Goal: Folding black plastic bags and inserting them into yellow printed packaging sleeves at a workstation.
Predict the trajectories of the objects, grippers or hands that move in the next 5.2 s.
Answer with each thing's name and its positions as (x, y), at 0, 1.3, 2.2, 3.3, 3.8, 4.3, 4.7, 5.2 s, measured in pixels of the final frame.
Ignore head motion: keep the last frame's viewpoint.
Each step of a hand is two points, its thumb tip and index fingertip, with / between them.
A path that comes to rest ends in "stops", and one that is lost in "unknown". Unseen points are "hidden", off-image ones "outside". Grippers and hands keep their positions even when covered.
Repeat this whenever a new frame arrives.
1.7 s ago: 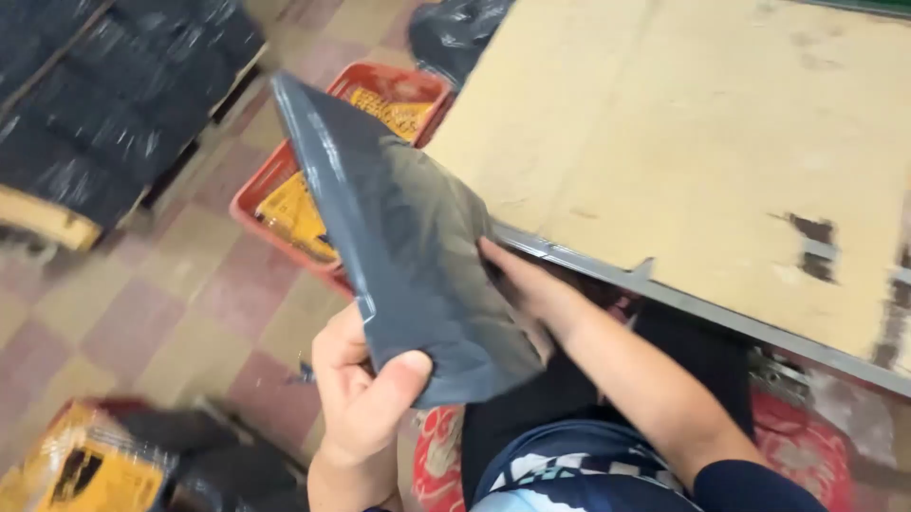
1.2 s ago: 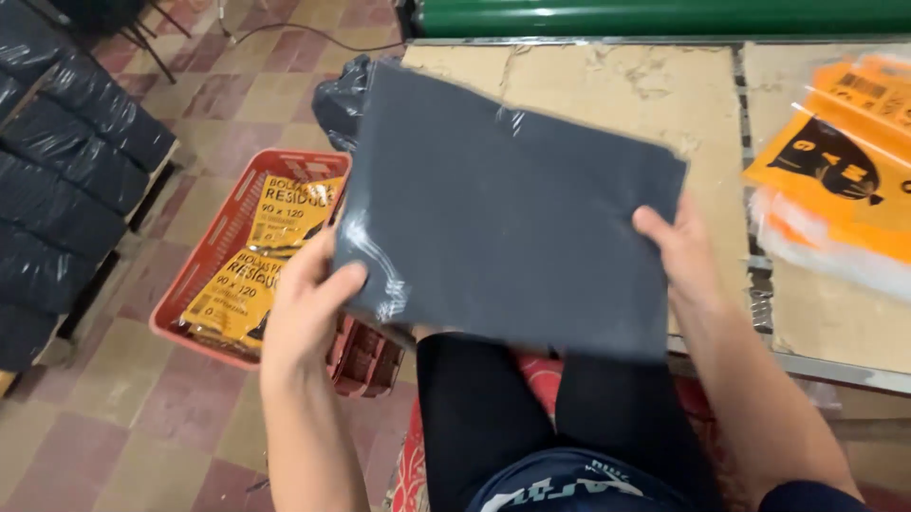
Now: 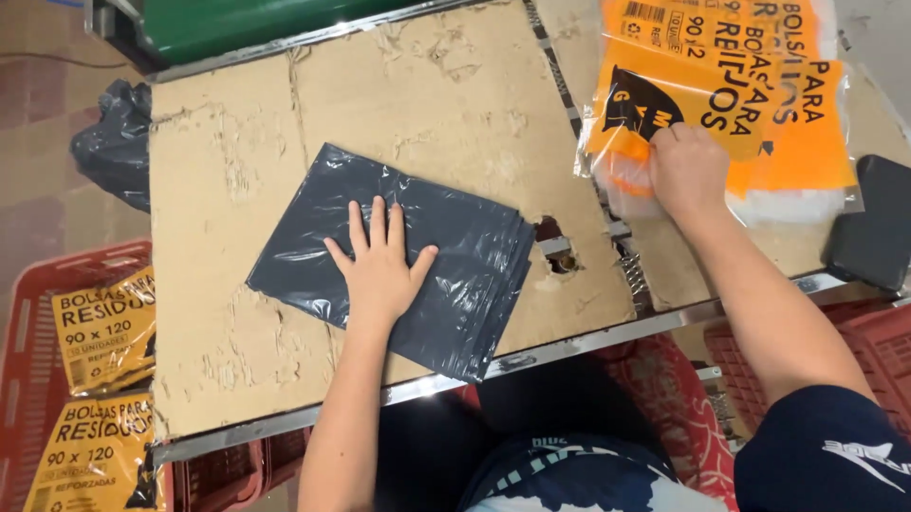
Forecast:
folded black plastic bags: (396, 260) (396, 260) (360, 321) (481, 323) (501, 337) (554, 323) (526, 338) (465, 364)
yellow printed packaging sleeve: (680, 82) (299, 241) (263, 246) (245, 285) (267, 267) (298, 257) (308, 268) (306, 274)
left hand: (435, 246)/(398, 209) (176, 312)/(158, 293) (331, 276)/(268, 242) (348, 327)/(347, 329) (372, 278)/(356, 287) (385, 260)/(384, 243) (385, 259)/(375, 243) (374, 252)/(368, 259)
right hand: (656, 145)/(659, 144) (376, 287)/(355, 248) (460, 249)/(458, 178) (601, 283)/(587, 251) (613, 299)/(593, 270) (665, 308)/(654, 282) (622, 311)/(612, 280) (572, 333)/(558, 306)

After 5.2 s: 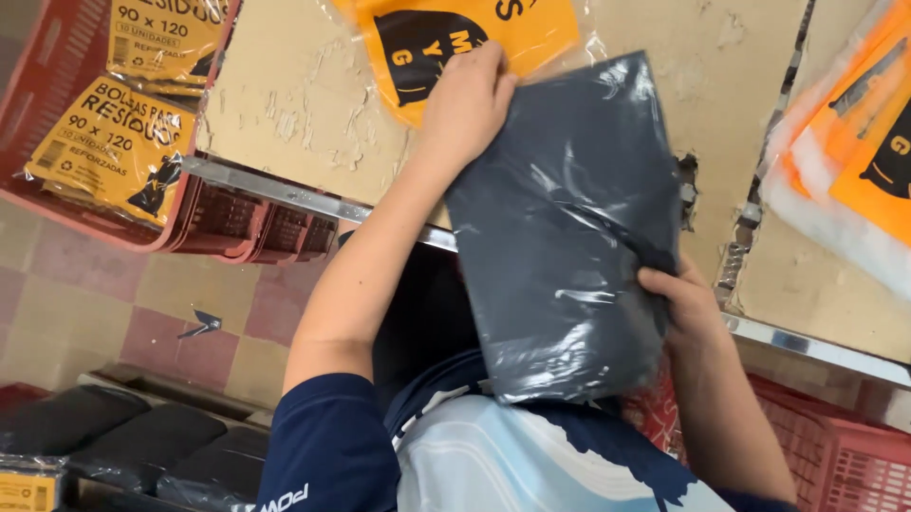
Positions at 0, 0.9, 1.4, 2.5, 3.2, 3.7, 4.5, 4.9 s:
folded black plastic bags: (567, 235) (537, 218) (528, 219) (517, 195) (520, 196) (540, 245) (581, 307) (570, 387)
yellow printed packaging sleeve: (463, 36) (447, 3) outside outside outside (452, 123) (543, 151) (529, 225)
left hand: (508, 76)/(496, 80) (545, 52)/(535, 57) (557, 42)/(546, 42) (361, 143)/(359, 109) (365, 138)/(362, 140) (448, 289)/(437, 300) (478, 308)/(470, 320) (419, 389)/(407, 411)
right hand: (640, 276)/(638, 246) (571, 112)/(554, 89) (554, 92)/(537, 86) (552, 61)/(563, 72) (575, 60)/(575, 66) (642, 184)/(636, 188) (693, 282)/(688, 293) (722, 343)/(728, 367)

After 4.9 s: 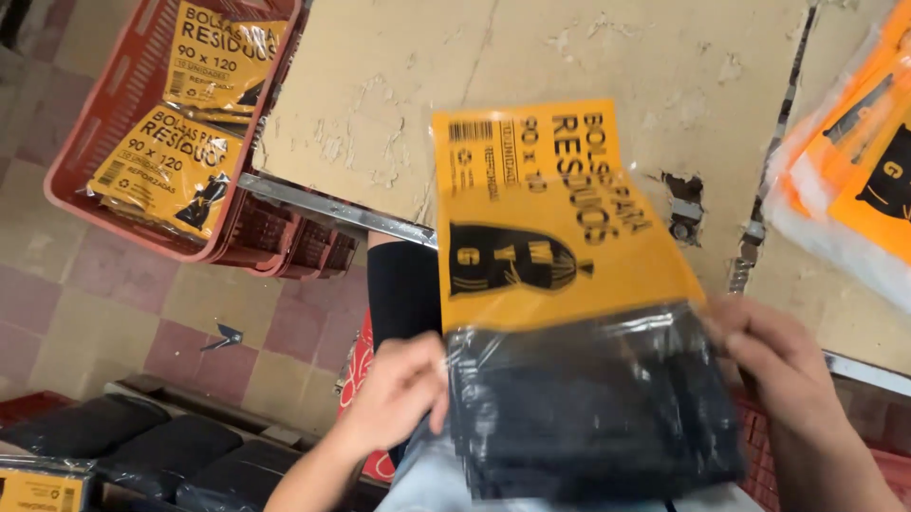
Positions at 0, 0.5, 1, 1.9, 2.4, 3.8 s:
folded black plastic bags: (587, 377) (605, 396) outside hidden hidden hidden
yellow printed packaging sleeve: (548, 228) (561, 267) outside (449, 71) (444, 107) hidden
left hand: (449, 373)/(439, 392) (380, 390)/(383, 398) outside (467, 69)/(440, 19) (441, 183)/(388, 143) unknown
right hand: (725, 334)/(733, 357) (832, 318)/(820, 352) unknown

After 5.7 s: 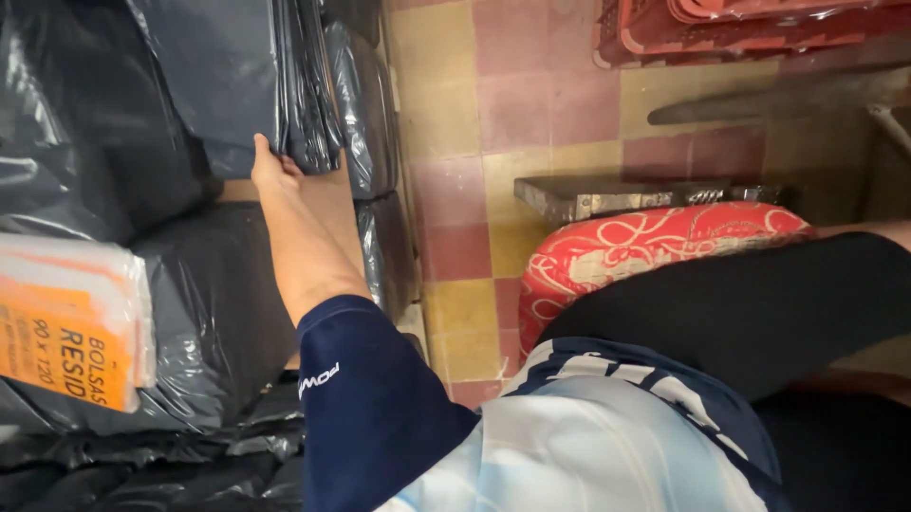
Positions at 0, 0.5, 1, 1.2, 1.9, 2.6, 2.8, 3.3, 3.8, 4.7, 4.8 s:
folded black plastic bags: (235, 78) (162, 26) outside outside outside outside stops
left hand: (257, 132)/(269, 151) outside/(190, 4) (702, 320)/(750, 303) (745, 329)/(831, 304) outside outside outside outside outside outside outside

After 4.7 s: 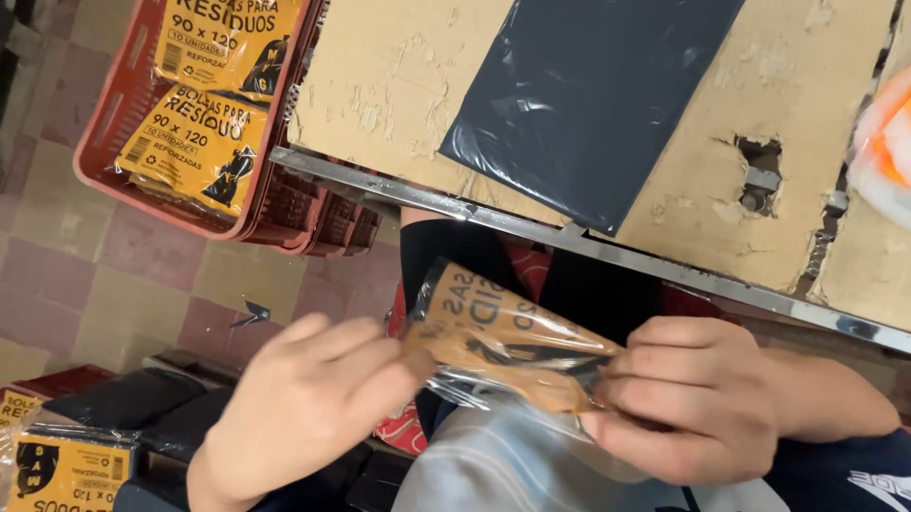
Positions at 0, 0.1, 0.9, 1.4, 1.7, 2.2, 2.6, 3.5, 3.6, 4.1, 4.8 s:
folded black plastic bags: (591, 92) (591, 92) (591, 92) (591, 92) (591, 92) (582, 181) (580, 181) (587, 178) (586, 173) (585, 152) (602, 185)
yellow printed packaging sleeve: (510, 348) (521, 357) (540, 272) (524, 242) (531, 258) (543, 317) (537, 312) (553, 314) (558, 307) (573, 284) (415, 230)
left hand: (409, 352)/(403, 371) (433, 352)/(423, 379) (433, 232)/(430, 245) (458, 153)/(447, 153) (464, 163)/(454, 164) (446, 273)/(433, 273) (451, 261)/(437, 266) (460, 236)/(455, 240) (465, 230)/(465, 234) (511, 211)/(473, 134) (490, 125)/(549, 97)
right hand: (578, 423)/(599, 422) (610, 442)/(609, 429) (644, 250)/(660, 269) (632, 238)/(638, 250) (642, 244)/(651, 251) (647, 321)/(659, 328) (638, 305)/(648, 311) (649, 263)/(668, 280) (652, 243)/(669, 256) (660, 188)/(673, 206) (691, 231)/(694, 150)

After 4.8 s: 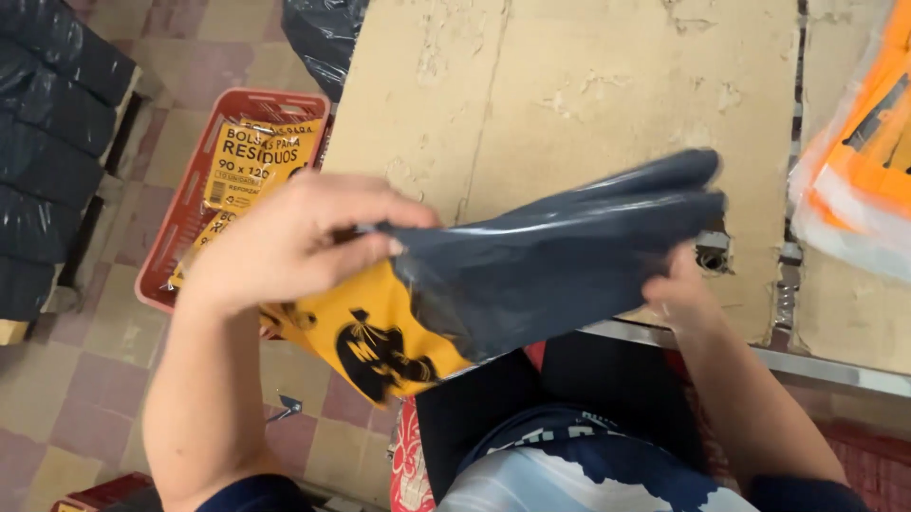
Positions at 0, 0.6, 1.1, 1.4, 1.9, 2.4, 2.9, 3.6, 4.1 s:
folded black plastic bags: (548, 263) (596, 269) (541, 260) (531, 262) hidden hidden hidden hidden hidden
yellow printed packaging sleeve: (363, 327) (433, 154) (401, 165) (399, 192) (460, 212) (356, 200) (179, 265) (195, 250) (208, 257)
left hand: (402, 245)/(440, 222) (579, 208)/(606, 168) (447, 225)/(450, 201) (480, 260)/(494, 239) (526, 328)/(541, 317) (344, 299)/(358, 281) (182, 328)/(200, 329) (227, 281)/(240, 296) (271, 260)/(251, 243)
right hand: (646, 293)/(640, 219) (648, 296)/(642, 280) (598, 278)/(583, 263) (566, 270)/(548, 258) (539, 257)/(524, 247) (407, 232)/(386, 226) (237, 243)/(233, 234) (264, 197)/(262, 197) (296, 185)/(293, 185)

